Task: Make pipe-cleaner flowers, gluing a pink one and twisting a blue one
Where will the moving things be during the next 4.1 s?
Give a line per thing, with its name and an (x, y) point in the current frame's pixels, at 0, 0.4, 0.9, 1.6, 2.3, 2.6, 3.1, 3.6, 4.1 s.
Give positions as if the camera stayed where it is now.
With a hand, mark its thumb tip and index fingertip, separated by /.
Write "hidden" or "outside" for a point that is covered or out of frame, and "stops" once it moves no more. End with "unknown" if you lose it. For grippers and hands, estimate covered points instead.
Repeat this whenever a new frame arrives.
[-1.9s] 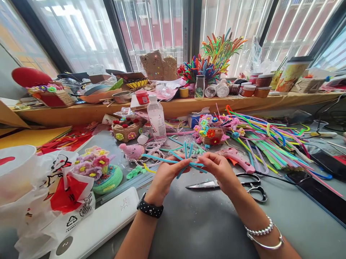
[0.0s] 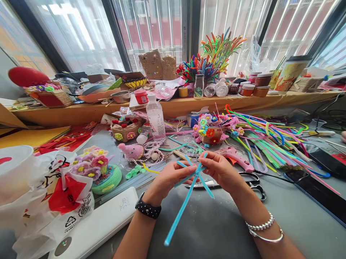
light blue pipe-cleaner flower: (197, 171) (193, 166) (192, 164) (194, 166) (194, 166) (186, 159) (184, 157) (188, 158) (187, 155)
left hand: (196, 167)/(199, 169) (196, 164)/(198, 164) (196, 163)/(196, 163) (197, 165)/(196, 169) (197, 165)/(196, 169) (188, 156)/(190, 160) (185, 156)/(187, 157) (189, 157)/(191, 158) (188, 155)/(189, 155)
right hand: (201, 159)/(202, 160) (200, 158)/(200, 161) (199, 156)/(199, 161) (199, 155)/(202, 161) (199, 156)/(202, 162) (194, 160)/(195, 161) (198, 159)/(198, 153) (201, 153)/(200, 153) (198, 157)/(197, 153)

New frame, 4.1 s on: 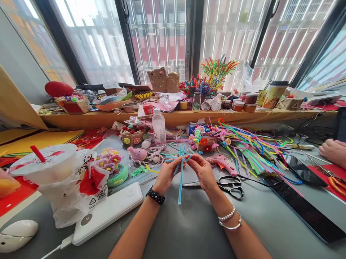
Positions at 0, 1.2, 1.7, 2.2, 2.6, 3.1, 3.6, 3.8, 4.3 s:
left hand: (183, 158)/(184, 159) (183, 160)/(184, 160) (184, 160)/(184, 161) (184, 161)/(184, 160) (185, 162)/(184, 160) (183, 161)/(178, 160) (183, 161)/(175, 158) (184, 161)/(174, 157) (186, 162)/(177, 156)
right hand: (190, 160)/(190, 157) (192, 162)/(187, 159) (189, 164)/(185, 162) (189, 162)/(188, 161) (188, 164)/(186, 165) (190, 165)/(186, 163) (189, 165)/(186, 164) (189, 165)/(188, 166) (190, 164)/(192, 170)

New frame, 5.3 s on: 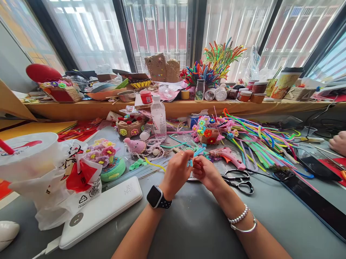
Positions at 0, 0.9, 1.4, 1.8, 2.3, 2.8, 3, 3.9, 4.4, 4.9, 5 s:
light blue pipe-cleaner flower: (193, 157) (187, 155) (189, 157) (190, 155) (190, 154) (193, 158) (195, 152) (186, 152) (189, 160) (184, 151) (183, 151)
left hand: (191, 163)/(193, 160) (188, 154)/(178, 148) (187, 156)/(182, 150) (190, 154)/(179, 149) (189, 153)/(179, 149) (192, 156)/(184, 151) (178, 144)/(182, 148) (186, 153)/(187, 153) (193, 161)/(193, 157) (184, 151)/(182, 151) (183, 150)/(181, 150)
right hand: (194, 159)/(198, 164) (191, 160)/(189, 159) (191, 160)/(191, 164) (193, 159)/(196, 164) (193, 156)/(190, 158) (196, 154)/(196, 154) (201, 150)/(202, 151) (196, 153)/(195, 156) (196, 152)/(197, 157) (197, 152)/(194, 148) (193, 156)/(192, 151)

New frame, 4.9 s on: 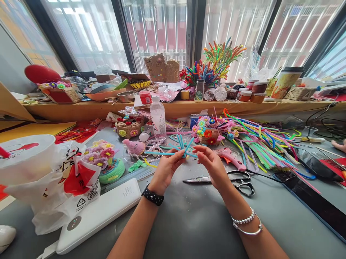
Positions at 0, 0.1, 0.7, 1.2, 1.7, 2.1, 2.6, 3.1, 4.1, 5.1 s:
left hand: (185, 152)/(182, 152) (183, 151)/(181, 151) (185, 152)/(183, 153) (189, 155)/(187, 158) (185, 152)/(182, 155) (186, 152)/(185, 154) (190, 155)/(188, 157) (189, 153)/(187, 156) (188, 152)/(187, 156) (187, 153)/(180, 150)
right hand: (198, 154)/(194, 149) (194, 158)/(192, 152) (193, 157)/(192, 158) (191, 159)/(188, 160) (189, 163)/(186, 157) (195, 158)/(192, 156) (195, 156)/(197, 154) (198, 156)/(198, 151) (196, 159)/(190, 157) (194, 159)/(189, 156)

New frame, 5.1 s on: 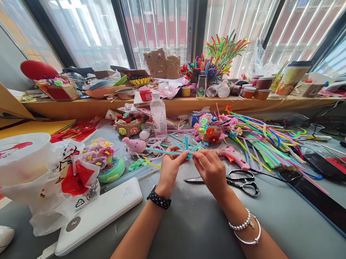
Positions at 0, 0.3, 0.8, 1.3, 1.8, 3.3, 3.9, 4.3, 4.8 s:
left hand: (189, 151)/(181, 148) (188, 151)/(178, 148) (191, 159)/(189, 154) (186, 150)/(175, 145) (189, 151)/(180, 147) (191, 152)/(185, 148) (193, 153)/(190, 163) (192, 152)/(189, 161) (193, 153)/(192, 159)
right hand: (196, 158)/(191, 155) (194, 157)/(192, 156) (194, 155)/(197, 161) (196, 157)/(195, 154) (195, 159)/(191, 157) (194, 155)/(194, 159) (194, 156)/(195, 160) (194, 157)/(194, 163) (195, 159)/(195, 165)

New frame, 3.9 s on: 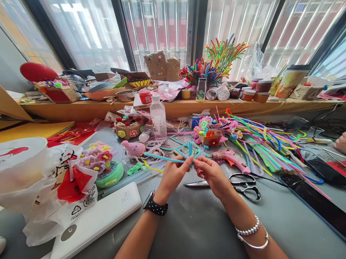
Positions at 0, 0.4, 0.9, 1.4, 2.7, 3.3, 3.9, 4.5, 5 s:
light blue pipe-cleaner flower: (191, 160) (191, 159) (193, 159) (194, 159) (195, 169) (193, 167) (196, 173) (190, 160) (191, 161)
left hand: (194, 157)/(190, 168) (192, 157)/(190, 166) (193, 158)/(193, 164) (196, 159)/(194, 164) (199, 171)/(199, 167) (198, 168)/(197, 169) (200, 174)/(195, 174) (193, 161)/(190, 162) (194, 163)/(190, 164)
right hand: (195, 161)/(195, 165) (194, 162)/(195, 168) (196, 164)/(196, 171) (200, 158)/(199, 159) (198, 159)/(198, 161) (201, 157)/(199, 156) (203, 157)/(203, 161) (203, 160)/(198, 157) (206, 152)/(201, 157)

